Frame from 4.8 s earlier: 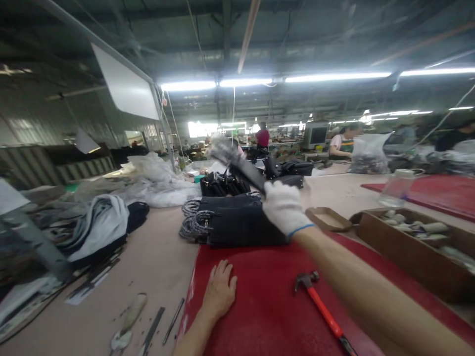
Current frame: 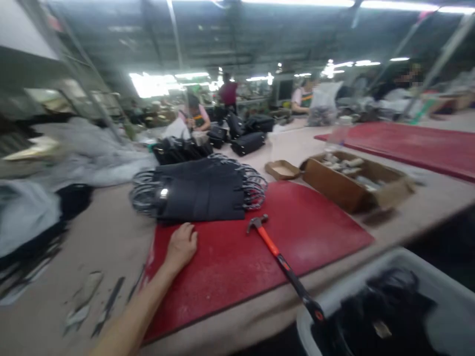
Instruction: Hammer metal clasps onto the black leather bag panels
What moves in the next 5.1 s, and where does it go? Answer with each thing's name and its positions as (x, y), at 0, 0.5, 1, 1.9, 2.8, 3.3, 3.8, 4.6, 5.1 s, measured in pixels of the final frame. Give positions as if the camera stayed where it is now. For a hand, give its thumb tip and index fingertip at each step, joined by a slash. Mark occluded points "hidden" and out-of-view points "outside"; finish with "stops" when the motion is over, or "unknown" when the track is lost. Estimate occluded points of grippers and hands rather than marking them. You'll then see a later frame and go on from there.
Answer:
black leather bag panel with handles: hidden (221, 153) (199, 189) (195, 196) hidden hidden (191, 214) hidden hidden
left hand: (191, 231)/(192, 227) (189, 230)/(193, 224) (192, 219)/(192, 203) (171, 197)/(163, 187) unknown

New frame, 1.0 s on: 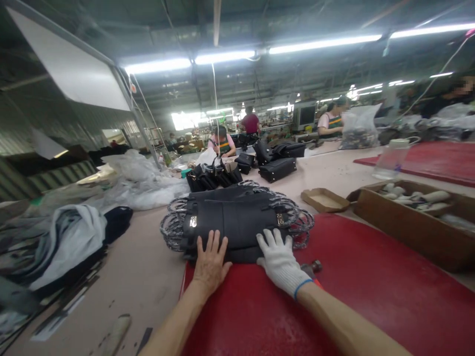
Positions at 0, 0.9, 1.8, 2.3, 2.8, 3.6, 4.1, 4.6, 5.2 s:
black leather bag panel with handles: (234, 223) (229, 230) hidden hidden (227, 253) hidden hidden hidden (252, 306)
left hand: (226, 259)/(227, 240) (206, 231)/(199, 220) unknown
right hand: (262, 255)/(257, 233) (282, 261)/(266, 244) unknown

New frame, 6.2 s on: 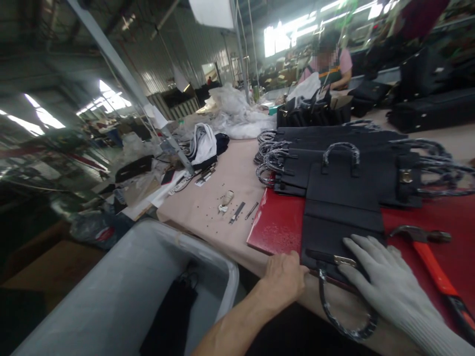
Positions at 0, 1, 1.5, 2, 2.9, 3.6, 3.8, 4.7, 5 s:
claw hammer with red and black handle: (442, 282) (442, 282) (442, 282) (442, 282) (442, 282) (442, 282) (442, 282) outside outside
tape-wrapped metal punch: (226, 202) (227, 197) (288, 226) (296, 242) (296, 252) (302, 243) (307, 243) (321, 244) (319, 243)
left hand: (302, 268)/(296, 267) (234, 199)/(227, 201) (299, 234)/(296, 231) (309, 250)/(304, 242) (306, 259)/(306, 247) (311, 251)/(315, 245) (314, 251)/(318, 246) (318, 255)/(319, 253) (318, 255)/(321, 253)
right hand: (345, 260)/(345, 240) (341, 278)/(343, 243) (336, 283)/(339, 239) (335, 280)/(339, 239) (336, 282)/(340, 240) (337, 281)/(340, 239) (336, 282)/(340, 240) outside outside

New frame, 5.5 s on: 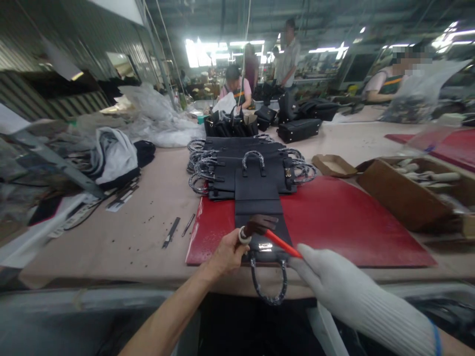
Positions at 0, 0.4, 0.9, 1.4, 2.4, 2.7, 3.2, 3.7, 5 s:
claw hammer with red and black handle: (284, 245) (335, 235) (338, 246) stops
tape-wrapped metal punch: (244, 237) (246, 236) (245, 247) (231, 225) (272, 235) (274, 237) (276, 237) (274, 238) (283, 235)
left hand: (246, 244)/(249, 240) (247, 245)/(250, 241) (245, 250)/(243, 244) (233, 232)/(228, 231) (274, 248)/(271, 240) (275, 250)/(274, 242) (276, 249)/(275, 241) (274, 249)/(274, 243) (280, 247)/(280, 245)
right hand: (296, 249)/(305, 262) (340, 238)/(339, 238) (289, 255)/(287, 237) (286, 256)/(283, 237) (283, 256)/(282, 237) (283, 256)/(282, 237) (283, 256)/(282, 237) (285, 256)/(283, 237) (348, 251)/(347, 244)

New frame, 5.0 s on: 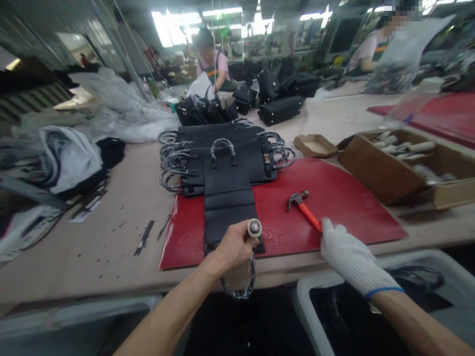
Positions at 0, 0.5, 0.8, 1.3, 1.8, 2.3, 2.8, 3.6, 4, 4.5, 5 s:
claw hammer with red and black handle: (318, 225) (366, 213) (416, 188) (316, 225) (308, 230) stops
tape-wrapped metal punch: (254, 230) (254, 229) (253, 228) (254, 229) (248, 244) (138, 224) (128, 236) (122, 246) stops
left hand: (256, 241)/(256, 239) (255, 240)/(255, 239) (255, 240)/(256, 239) (255, 241)/(256, 238) (252, 239)/(253, 236) (151, 226)/(145, 227) (137, 241)/(130, 244) (215, 248)/(217, 247) (206, 252)/(216, 255) stops
right hand: (325, 235)/(325, 227) (342, 241)/(333, 244) (344, 246)/(342, 260) (319, 232)/(324, 238) (251, 248)/(252, 226) (253, 245)/(252, 224) (253, 241)/(249, 227) unknown

